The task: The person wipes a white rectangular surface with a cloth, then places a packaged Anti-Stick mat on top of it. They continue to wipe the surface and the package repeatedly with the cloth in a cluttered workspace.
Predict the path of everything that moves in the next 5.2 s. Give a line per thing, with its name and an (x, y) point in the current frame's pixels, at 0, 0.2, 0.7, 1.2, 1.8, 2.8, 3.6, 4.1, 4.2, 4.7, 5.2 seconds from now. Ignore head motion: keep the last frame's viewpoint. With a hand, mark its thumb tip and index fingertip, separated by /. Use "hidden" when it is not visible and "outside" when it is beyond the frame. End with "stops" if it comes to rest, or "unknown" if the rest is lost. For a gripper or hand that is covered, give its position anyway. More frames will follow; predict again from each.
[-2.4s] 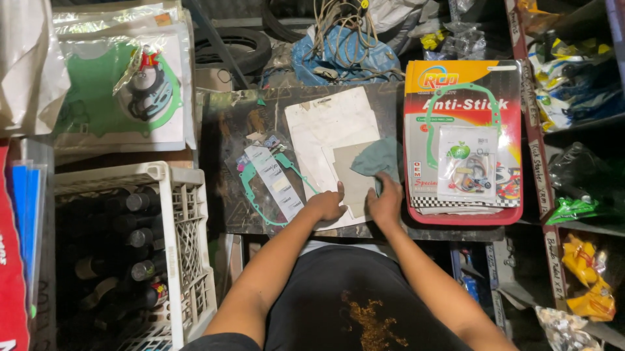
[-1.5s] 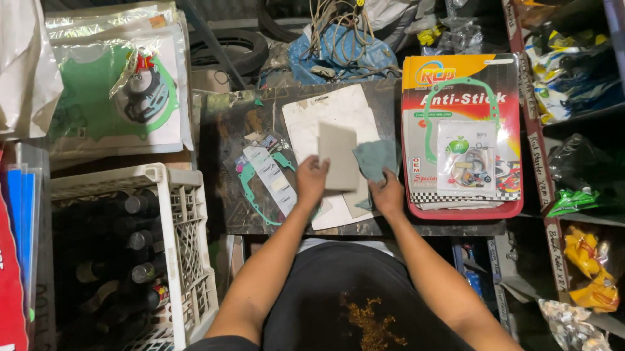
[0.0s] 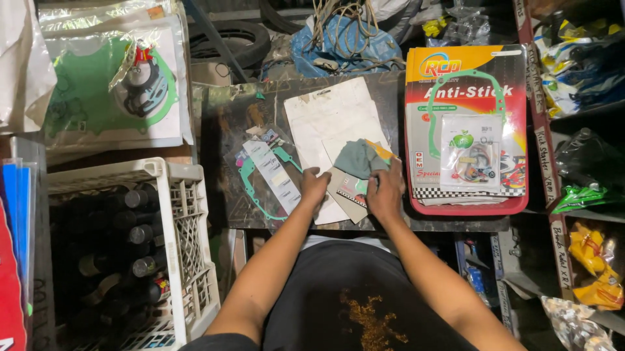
grey-green cloth: (359, 159) (364, 156) (376, 157) (378, 167) (356, 171) (349, 171) (382, 164) (360, 162) (375, 151) (365, 137) (333, 151)
small Anti-Stick gasket pack: (357, 182) (358, 183) (365, 180) (362, 180) (368, 164) stops
left hand: (327, 173)/(315, 170) (327, 168)/(315, 164) (337, 195)/(344, 188) (334, 207)/(347, 187) (330, 179)/(333, 172) (344, 205)/(348, 190) (336, 203)/(350, 191) (341, 199)/(349, 187) (341, 199)/(349, 188) (335, 198)/(345, 192) (335, 201)/(338, 196)
right hand: (371, 179)/(373, 177) (376, 176)/(378, 172) (392, 167)/(393, 164) (402, 162)/(404, 161) (363, 184)/(378, 165) (351, 202)/(349, 178) (366, 190)/(383, 171) (342, 180)/(362, 163) (359, 171)/(374, 154) (355, 154)/(367, 139) (340, 173)/(337, 160)

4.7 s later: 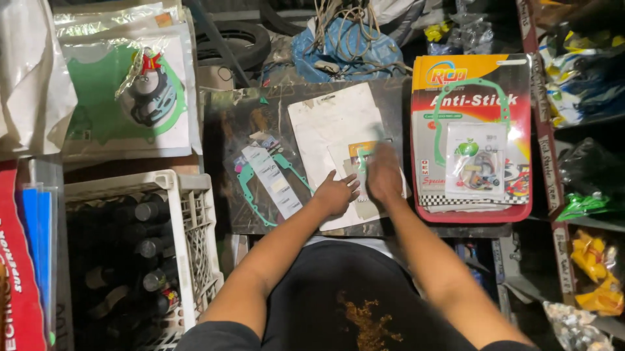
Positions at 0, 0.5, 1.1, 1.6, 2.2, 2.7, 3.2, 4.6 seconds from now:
grey-green cloth: (378, 141) (344, 155) (396, 146) (435, 140) (514, 135) (370, 158) (342, 163) (377, 187)
small Anti-Stick gasket pack: (367, 166) (367, 166) (371, 165) (396, 165) (474, 158) stops
left hand: (347, 203)/(356, 197) (347, 206)/(349, 200) (347, 205)/(360, 196) (363, 183)/(371, 174) (423, 184)/(439, 174) (359, 202)/(350, 174) (342, 205)/(347, 183) (346, 198)/(351, 177)
right hand: (368, 159)/(379, 143) (351, 177)/(348, 164) (386, 174)/(391, 157) (428, 169)/(426, 158) (503, 157)/(510, 145) (367, 187)/(375, 170) (345, 195)/(349, 171) (363, 224)/(370, 199)

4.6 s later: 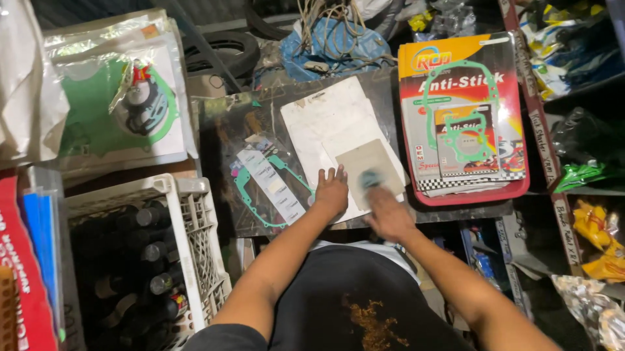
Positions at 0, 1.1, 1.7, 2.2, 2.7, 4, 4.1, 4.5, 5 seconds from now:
grey-green cloth: (370, 180) (381, 155) (349, 173) (365, 144) (321, 158) (369, 176) (381, 178) (390, 178) (385, 184)
small Anti-Stick gasket pack: (370, 169) (362, 170) (371, 163) (357, 166) (357, 166) (357, 166) (357, 166) (357, 166) (361, 173)
left hand: (341, 194)/(344, 174) (350, 190)/(345, 178) (334, 173)/(335, 168) (343, 205)/(350, 186) (338, 202)/(337, 196) (333, 201)/(346, 192) (333, 201)/(344, 192) (335, 202)/(348, 190) (328, 185)/(339, 173)
right hand: (361, 218)/(365, 193) (376, 167)/(381, 155) (354, 177)/(349, 164) (357, 169)/(365, 152) (328, 179)/(325, 166) (361, 200)/(364, 176) (360, 207)/(367, 183) (367, 199)/(371, 184) (381, 181)/(390, 172)

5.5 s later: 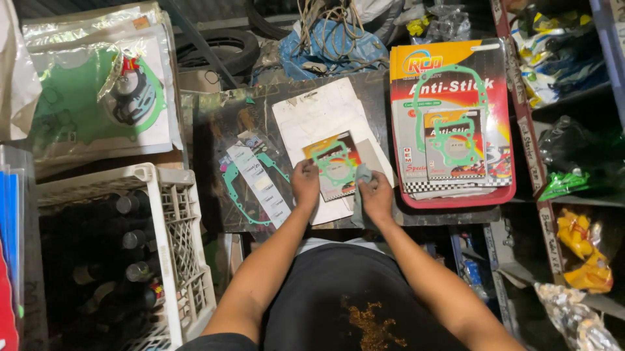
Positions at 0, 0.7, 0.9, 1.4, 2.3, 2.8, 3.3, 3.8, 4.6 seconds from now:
grey-green cloth: (362, 187) (468, 199) (484, 203) (470, 172) (382, 178) (356, 167) (346, 165) (336, 165) (363, 157)
small Anti-Stick gasket pack: (335, 166) (440, 152) (459, 154) (444, 137) stops
small Anti-Stick gasket pack: (370, 158) (370, 158) (370, 158) (370, 158) (359, 175) (346, 188) (350, 190) (332, 181) (325, 172)
left hand: (315, 167)/(312, 161) (418, 162)/(410, 138) (420, 152)/(414, 127) (340, 177)/(334, 161) (337, 179)/(322, 161) (333, 179)/(319, 167) (330, 169)/(324, 164) (316, 160)/(318, 161) (322, 176)/(324, 182)
right hand: (361, 182)/(371, 174) (478, 166)/(480, 159) (504, 172)/(511, 164) (502, 143)/(515, 141) (385, 166)/(387, 159) (361, 188)/(368, 166) (357, 173)/(358, 157) (362, 163)/(358, 164) (373, 153)/(376, 144)

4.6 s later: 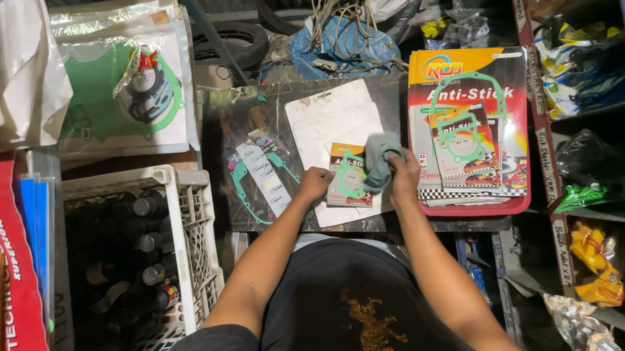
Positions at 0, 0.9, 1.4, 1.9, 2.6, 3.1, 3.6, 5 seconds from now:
grey-green cloth: (380, 159) (365, 157) (372, 138) (356, 160) (373, 153) (361, 155) (353, 164) (356, 171)
left hand: (333, 174)/(334, 181) (338, 206)/(342, 188) (333, 200)/(343, 188) (340, 205)/(346, 185) (331, 193)/(337, 182) (338, 211)/(350, 187) (335, 205)/(348, 187) (334, 194)/(334, 171)
right hand: (390, 155)/(393, 146) (330, 181)/(330, 167) (373, 162)/(380, 160) (349, 184)/(357, 183) (366, 173)/(369, 150) (362, 181)/(355, 157) (363, 185)/(357, 169) (357, 204)/(345, 187)

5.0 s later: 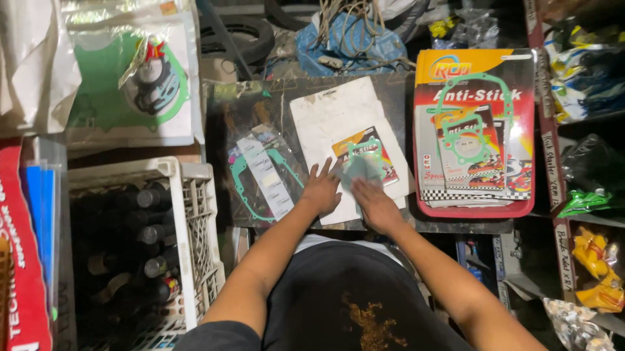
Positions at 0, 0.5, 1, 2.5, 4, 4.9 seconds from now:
grey-green cloth: (361, 173) (381, 182) (376, 156) (372, 160) (358, 134) (371, 168)
left hand: (338, 195)/(339, 172) (339, 193)/(340, 169) (356, 174)/(357, 158) (335, 194)/(345, 179) (333, 190)/(337, 181) (333, 196)/(336, 180)
right hand: (362, 205)/(350, 188) (386, 180)/(390, 162) (379, 164)/(381, 157) (361, 181)/(364, 164) (354, 151)/(354, 140) (369, 181)/(374, 169)

